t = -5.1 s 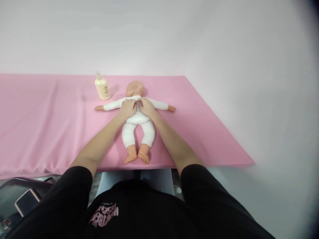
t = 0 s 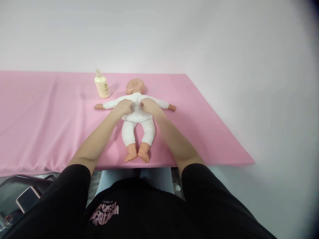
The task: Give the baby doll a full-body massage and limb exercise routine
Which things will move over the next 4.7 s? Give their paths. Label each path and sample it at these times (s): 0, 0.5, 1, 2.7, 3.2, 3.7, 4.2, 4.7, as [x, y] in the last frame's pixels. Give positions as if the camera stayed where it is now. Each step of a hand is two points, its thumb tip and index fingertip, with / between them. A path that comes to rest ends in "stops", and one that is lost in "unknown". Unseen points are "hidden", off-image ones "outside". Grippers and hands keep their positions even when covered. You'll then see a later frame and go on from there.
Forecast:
left hand: [129, 111]/[131, 109] [131, 106]/[133, 107] [131, 103]/[131, 101] [126, 119]/[129, 117] [124, 115]/[129, 116] [125, 112]/[129, 111] [124, 110]/[128, 109] [125, 108]/[129, 106]

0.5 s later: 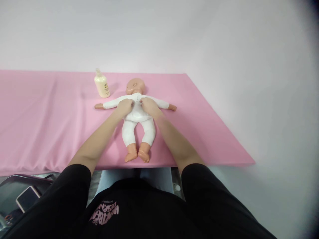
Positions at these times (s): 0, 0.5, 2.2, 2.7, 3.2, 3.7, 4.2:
left hand: [131, 105]/[133, 107] [131, 103]/[131, 101] [127, 119]/[129, 117] [124, 115]/[129, 115] [125, 112]/[129, 111] [124, 109]/[128, 109] [125, 107]/[129, 106]

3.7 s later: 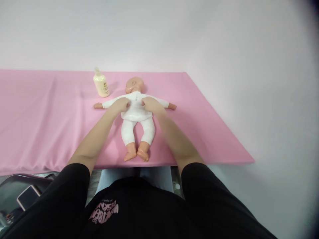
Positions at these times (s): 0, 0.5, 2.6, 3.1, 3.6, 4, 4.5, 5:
left hand: [124, 109]/[128, 108] [124, 107]/[129, 105] [124, 120]/[123, 117] [122, 115]/[125, 114] [122, 111]/[127, 106] [122, 109]/[126, 108] [123, 105]/[129, 99] [130, 101]/[133, 98]
right hand: [144, 105]/[141, 106] [146, 102]/[141, 103] [145, 117]/[145, 114] unknown

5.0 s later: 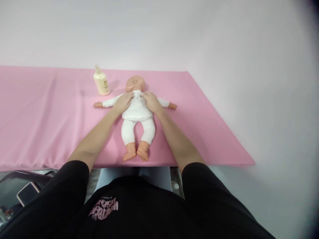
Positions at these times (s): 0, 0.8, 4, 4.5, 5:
baby doll in white outfit: [137, 111] [137, 111] [194, 157] [190, 172] [185, 192]
left hand: [130, 99]/[134, 97] [122, 98]/[120, 99] [203, 197]/[244, 180] unknown
right hand: [147, 99]/[139, 96] [152, 98]/[151, 99] unknown

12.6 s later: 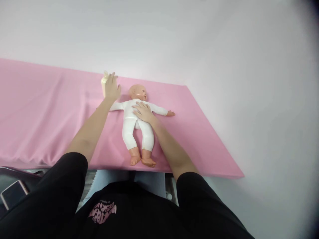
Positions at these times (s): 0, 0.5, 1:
left hand: [120, 87]/[120, 79] [141, 89]/[141, 81] [141, 92]/[140, 86]

